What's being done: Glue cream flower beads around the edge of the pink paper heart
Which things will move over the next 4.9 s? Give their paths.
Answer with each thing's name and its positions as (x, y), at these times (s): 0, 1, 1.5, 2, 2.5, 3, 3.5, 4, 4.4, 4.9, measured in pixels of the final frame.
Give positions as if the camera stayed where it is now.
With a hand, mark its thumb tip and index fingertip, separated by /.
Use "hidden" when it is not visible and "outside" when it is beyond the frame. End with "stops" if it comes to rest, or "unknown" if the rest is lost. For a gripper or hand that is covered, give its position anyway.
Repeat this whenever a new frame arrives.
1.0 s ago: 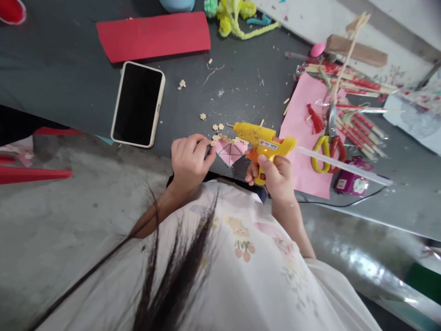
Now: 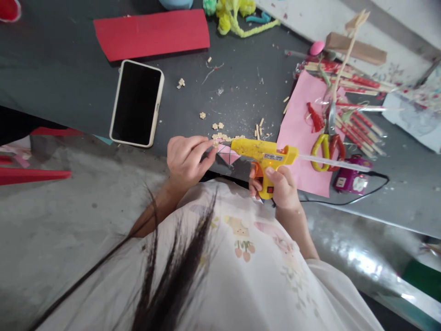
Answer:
yellow hot glue gun: (263, 154) (264, 154) (264, 154) (265, 152) (268, 136) (257, 123) (253, 123) (252, 123) (240, 119) (230, 121)
right hand: (265, 168)/(255, 178) (266, 167)/(255, 177) (266, 166)/(256, 177) (267, 165)/(257, 174) (266, 150)/(253, 160) (254, 137)/(240, 145) (251, 136)/(239, 147) (251, 137)/(245, 155) (239, 133)/(232, 150) (229, 136)/(221, 147)

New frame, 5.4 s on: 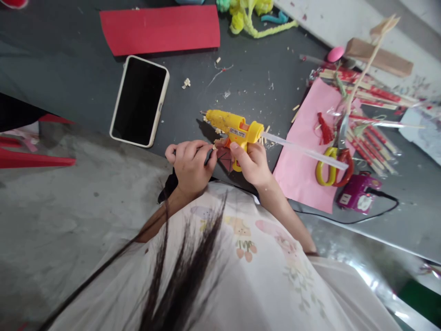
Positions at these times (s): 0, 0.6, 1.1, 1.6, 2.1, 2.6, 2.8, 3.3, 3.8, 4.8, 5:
yellow hot glue gun: (233, 128) (238, 126) (232, 128) (239, 125) (235, 126) (239, 125) (244, 125) (272, 129) (272, 132) (249, 132) (249, 133)
left hand: (215, 150)/(213, 150) (216, 150)/(212, 150) (215, 150)/(213, 150) (216, 151)/(213, 150) (214, 150)/(214, 152) (214, 150)/(214, 152) (214, 149)/(214, 151) (214, 151)/(218, 142) stops
right hand: (231, 144)/(220, 151) (235, 142)/(224, 151) (230, 143)/(221, 153) (235, 142)/(222, 147) (232, 141)/(219, 147) (235, 140)/(222, 147) (241, 141)/(229, 148) (266, 143)/(253, 155) (266, 146)/(252, 159) (244, 146)/(231, 149) (244, 146)/(232, 152)

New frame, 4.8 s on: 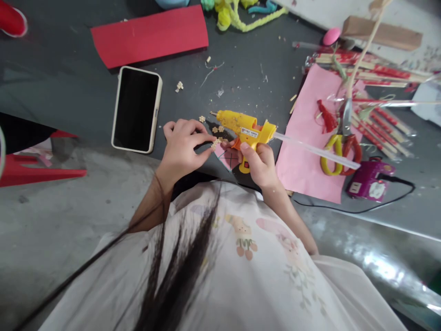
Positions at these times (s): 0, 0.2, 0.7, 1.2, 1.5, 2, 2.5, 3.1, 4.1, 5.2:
yellow hot glue gun: (245, 129) (245, 129) (245, 128) (245, 128) (245, 128) (245, 127) (299, 126) (312, 140) (298, 139) (297, 141)
left hand: (218, 147)/(215, 141) (218, 147)/(216, 141) (215, 148)/(215, 141) (215, 146)/(215, 141) (215, 146)/(215, 141) (214, 147)/(216, 142) (214, 149)/(216, 141) (205, 150)/(208, 142) (201, 148)/(201, 144) (202, 153)/(203, 147)
right hand: (241, 143)/(230, 147) (241, 143)/(230, 150) (242, 142)/(231, 151) (242, 142)/(232, 152) (241, 143)/(231, 151) (241, 143)/(231, 151) (292, 140)/(273, 146) (300, 152)/(284, 151) (290, 150)/(275, 154) (288, 153)/(275, 164)

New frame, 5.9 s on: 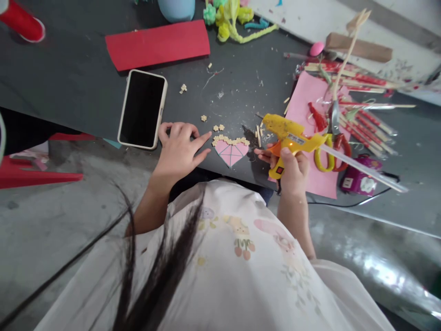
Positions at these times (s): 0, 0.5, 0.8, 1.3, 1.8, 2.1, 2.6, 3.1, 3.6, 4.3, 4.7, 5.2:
yellow hot glue gun: (291, 136) (290, 136) (288, 136) (284, 136) (282, 136) (283, 136) (287, 136) (319, 141) (301, 140) (292, 133) (297, 130) (299, 136)
cream flower bead: (216, 128) (216, 128) (216, 128) (216, 128) (216, 128) (216, 128) (216, 128) (216, 128) (216, 128) (216, 128) (216, 126) (226, 119)
left hand: (207, 149)/(211, 135) (204, 150)/(208, 143) (206, 149)/(207, 147) (204, 147)/(203, 149) (210, 150)/(210, 148) (212, 145)/(214, 144) (217, 141)/(216, 143) (216, 140)/(215, 142) (207, 126)/(208, 129) (210, 130)/(211, 128) (216, 128)/(217, 128) (227, 118)/(224, 120)
right hand: (284, 146)/(273, 160) (283, 146)/(272, 156) (282, 146)/(272, 158) (278, 147)/(273, 163) (277, 146)/(269, 162) (276, 147)/(269, 160) (281, 147)/(274, 161) (306, 152)/(295, 154) (303, 153)/(311, 144) (292, 149)/(305, 137) (289, 149)/(287, 139) (242, 133)/(237, 123)

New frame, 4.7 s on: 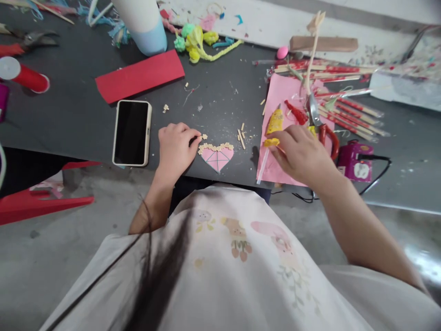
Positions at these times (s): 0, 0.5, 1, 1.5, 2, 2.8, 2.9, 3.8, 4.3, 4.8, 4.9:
cream flower bead: (200, 137) (200, 132) (207, 141) (214, 147) (222, 155) (228, 165) (231, 168) (234, 151) stops
left hand: (200, 138)/(202, 138) (200, 130)/(201, 132) (209, 140)/(209, 144) (216, 147)/(215, 153) (224, 158)/(225, 152) (228, 166)/(229, 170) (229, 169)/(231, 171) (224, 164)/(230, 159) (227, 161)/(234, 153) stops
right hand: (270, 148)/(268, 138) (215, 142)/(210, 133) (211, 143)/(209, 138) (218, 151)/(215, 144) (226, 152)/(226, 156) (232, 168)/(229, 164) (236, 170)/(234, 166) (235, 151)/(238, 152) (237, 153)/(239, 154) stops

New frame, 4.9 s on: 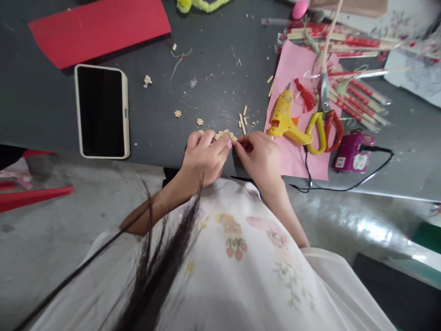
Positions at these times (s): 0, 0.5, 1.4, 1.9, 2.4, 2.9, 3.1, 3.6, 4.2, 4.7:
left hand: (227, 151)/(234, 145) (225, 152)/(235, 145) (225, 150)/(228, 147) (223, 152)/(231, 145) (224, 151)/(230, 147) (224, 152)/(229, 149) (224, 152)/(229, 149) (221, 149)/(228, 152) (174, 151)/(188, 155) (181, 152)/(196, 146)
right hand: (236, 142)/(237, 146) (237, 142)/(237, 145) (240, 145)/(236, 142) (236, 141)/(237, 143) (233, 141)/(236, 146) (233, 142)/(235, 147) (233, 142)/(235, 148) (241, 145)/(241, 147) (244, 147)/(245, 148) (237, 150)/(237, 151)

